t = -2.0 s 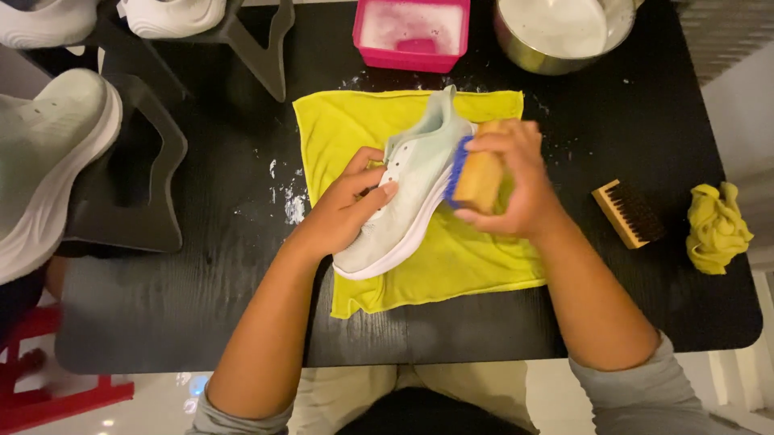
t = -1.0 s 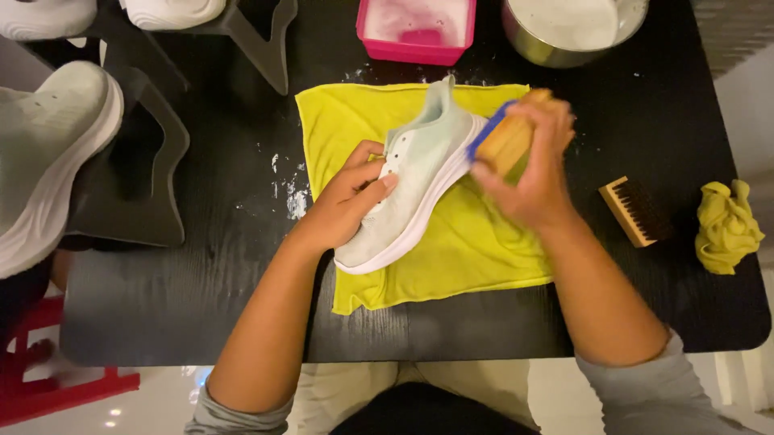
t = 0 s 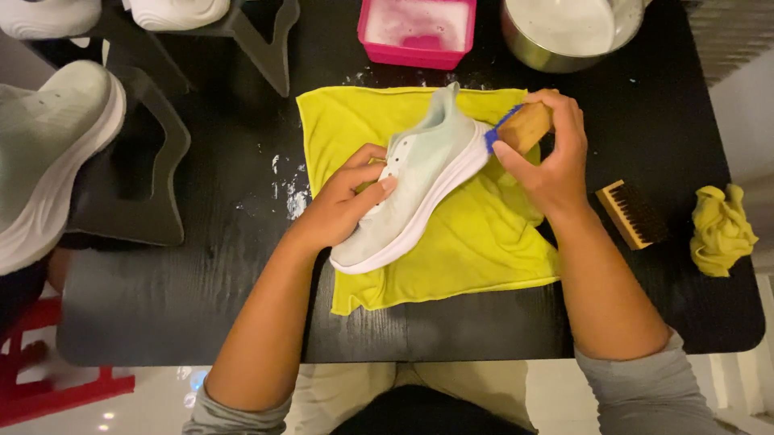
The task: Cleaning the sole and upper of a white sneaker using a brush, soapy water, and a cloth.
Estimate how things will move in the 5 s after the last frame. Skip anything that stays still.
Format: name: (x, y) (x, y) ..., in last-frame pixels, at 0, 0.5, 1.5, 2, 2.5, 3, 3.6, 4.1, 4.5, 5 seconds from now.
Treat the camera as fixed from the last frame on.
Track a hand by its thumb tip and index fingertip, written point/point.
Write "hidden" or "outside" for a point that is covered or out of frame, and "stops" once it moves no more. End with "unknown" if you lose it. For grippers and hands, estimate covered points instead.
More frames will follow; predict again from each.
wooden brush with blue bristles: (520, 128) (500, 159) (508, 158) (479, 176) (511, 154) (483, 181) (530, 139) (470, 184) (467, 182) (516, 139)
left hand: (392, 182)/(386, 205) (391, 182)/(389, 202) (392, 189)/(400, 193) (393, 187)/(394, 200) (395, 188)/(397, 200) (395, 185)/(393, 203) (398, 186)/(388, 206) (396, 184)/(399, 199) stops
right hand: (492, 153)/(524, 104) (481, 180)/(506, 119) (472, 190)/(510, 119) (453, 214)/(479, 140) (473, 180)/(518, 132) (454, 210)/(480, 149) (493, 163)/(532, 119) (447, 204)/(474, 156) (443, 204)/(467, 152) (475, 167)/(507, 125)

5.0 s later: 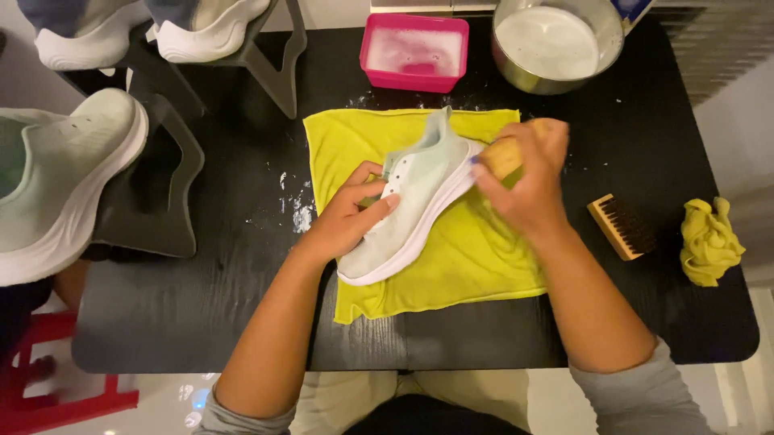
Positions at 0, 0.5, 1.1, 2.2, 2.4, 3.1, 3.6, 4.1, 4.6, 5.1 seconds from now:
wooden brush with blue bristles: (505, 155) (503, 164) (502, 158) (506, 151) (494, 185) (504, 175) (497, 160) (519, 148) (499, 173) (469, 184)
left hand: (395, 201)/(401, 210) (396, 204)/(397, 216) (397, 201)/(399, 214) (402, 208)/(394, 225) (401, 204)/(390, 223) (398, 204)/(393, 221) (399, 204)/(389, 224) (398, 201)/(388, 222) (397, 200)/(393, 212) (395, 197)/(393, 212)
right hand: (468, 181)/(497, 142) (469, 192)/(495, 148) (472, 187)/(494, 147) (484, 173)/(503, 134) (470, 206)/(484, 154) (477, 197)/(496, 147) (475, 182)/(491, 144) (487, 171)/(514, 131) (472, 207)/(491, 153) (448, 211)/(468, 161)

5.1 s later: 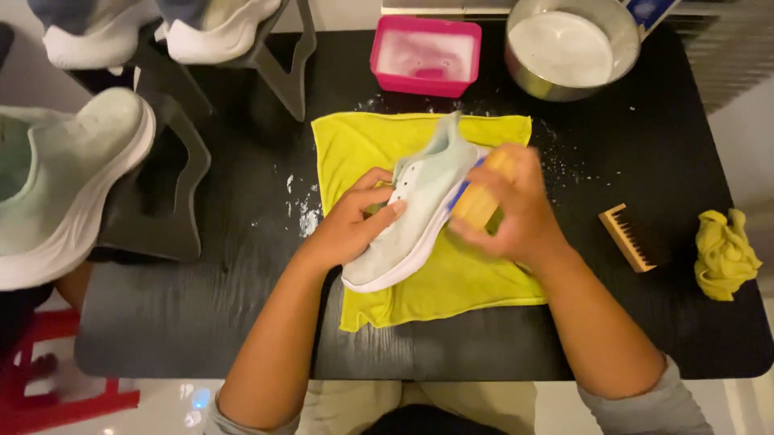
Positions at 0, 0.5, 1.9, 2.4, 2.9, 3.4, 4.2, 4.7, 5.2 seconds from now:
wooden brush with blue bristles: (479, 193) (517, 162) (554, 147) (531, 161) (497, 184) (496, 183) (488, 189) (522, 162) (525, 173)
left hand: (403, 205)/(400, 220) (403, 205)/(399, 223) (385, 195)/(367, 215) (390, 200)/(370, 219) (394, 199)/(371, 218) (403, 206)/(379, 224) (396, 204)/(393, 223) (397, 208)/(389, 229) (396, 209)/(387, 231)
right hand: (457, 220)/(479, 170) (481, 185)/(513, 149) (556, 146)/(557, 132) (531, 171)/(527, 143) (469, 204)/(491, 168) (458, 210)/(482, 172) (461, 217)/(480, 171) (492, 183)/(516, 146) (511, 199)/(513, 150)

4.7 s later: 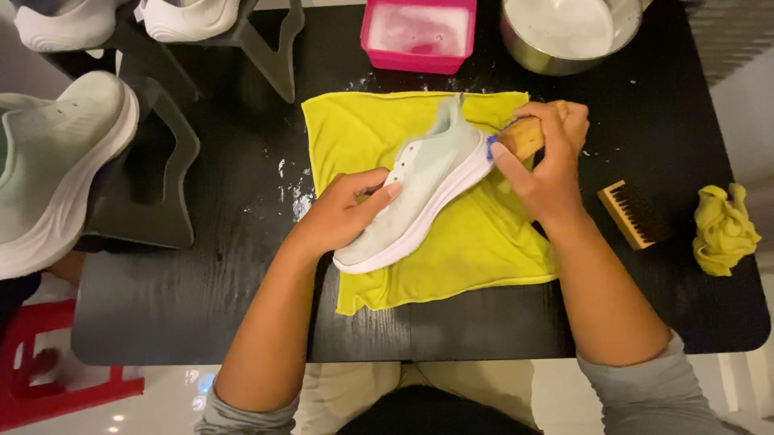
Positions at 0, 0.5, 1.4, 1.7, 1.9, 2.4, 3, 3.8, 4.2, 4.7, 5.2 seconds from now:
wooden brush with blue bristles: (519, 138) (521, 148) (495, 170) (493, 174) (527, 135) (525, 146) (485, 178) (461, 186) (454, 190) (476, 174) (494, 159)
right hand: (488, 161)/(512, 121) (507, 176)/(509, 125) (478, 192)/(494, 135) (463, 204)/(486, 140) (491, 153)/(520, 111) (485, 176)/(516, 123) (463, 198)/(483, 143) (438, 210)/(452, 160) (432, 220)/(449, 167) (446, 198)/(466, 153) (464, 185)/(486, 140)

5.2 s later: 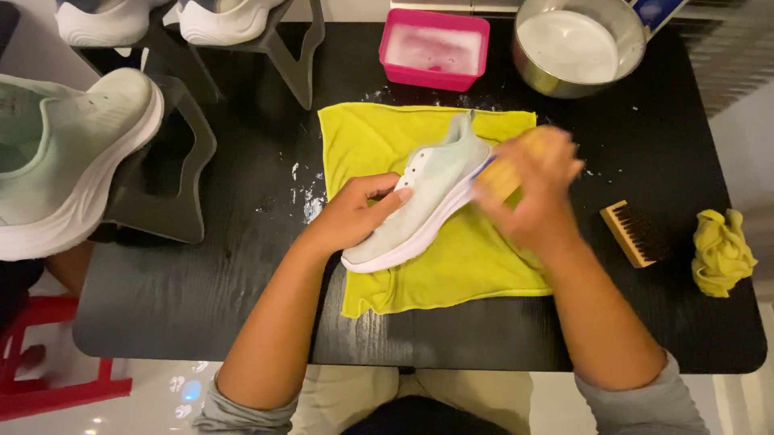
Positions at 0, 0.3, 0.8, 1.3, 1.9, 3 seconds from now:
wooden brush with blue bristles: (504, 173) (477, 194) (474, 197) (480, 192) (539, 151) (502, 186)
right hand: (474, 197)/(497, 155) (451, 222)/(469, 174) (450, 225)/(470, 171) (453, 217)/(472, 166) (500, 171)/(528, 138) (478, 209)/(496, 165)

